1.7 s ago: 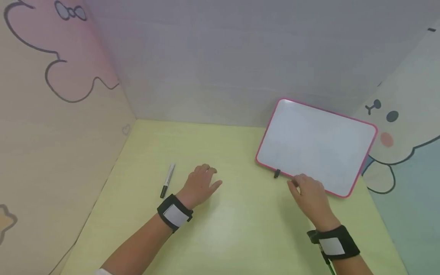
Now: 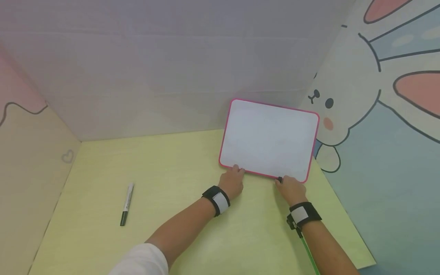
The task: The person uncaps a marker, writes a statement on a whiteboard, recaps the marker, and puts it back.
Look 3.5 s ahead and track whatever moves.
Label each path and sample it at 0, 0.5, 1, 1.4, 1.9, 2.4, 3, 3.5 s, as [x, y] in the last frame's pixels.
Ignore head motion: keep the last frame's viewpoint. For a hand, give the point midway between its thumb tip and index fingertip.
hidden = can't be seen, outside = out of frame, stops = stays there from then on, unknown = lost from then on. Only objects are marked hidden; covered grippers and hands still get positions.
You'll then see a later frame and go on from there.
pink-framed whiteboard: [269, 140] [270, 139] [270, 139] [270, 140] [268, 140] [261, 142] [254, 144] [238, 148]
left hand: [240, 176] [243, 177] [243, 178] [243, 179] [242, 182] [234, 187] [228, 189] [217, 193]
right hand: [280, 185] [280, 184] [280, 184] [279, 184] [279, 185] [274, 187] [268, 189] [257, 192]

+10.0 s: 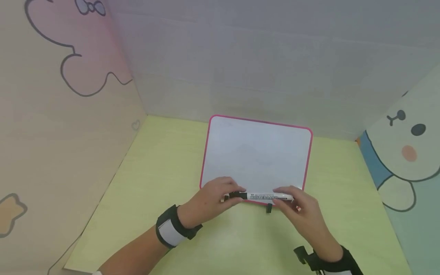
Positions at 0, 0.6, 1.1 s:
white marker pen: [265, 197] [266, 205] [265, 210]
left hand: [244, 198] [252, 199] [253, 208]
right hand: [273, 198] [264, 207] [263, 213]

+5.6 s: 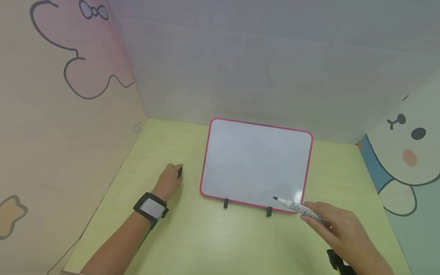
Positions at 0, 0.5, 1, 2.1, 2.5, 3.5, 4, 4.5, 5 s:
white marker pen: [302, 210] [303, 210] [302, 210] [306, 211] [304, 212] [297, 211] [283, 198] [279, 188] [274, 176]
left hand: [181, 171] [179, 174] [177, 174] [185, 169] [196, 142] [206, 147] stops
right hand: [301, 214] [302, 214] [302, 213] [306, 215] [302, 216] [295, 214] [280, 197] [265, 197] [266, 178]

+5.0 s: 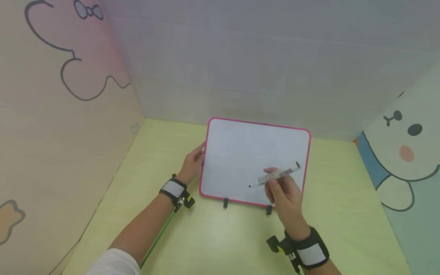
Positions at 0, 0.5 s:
white marker pen: [274, 175] [251, 172]
right hand: [266, 177] [243, 170]

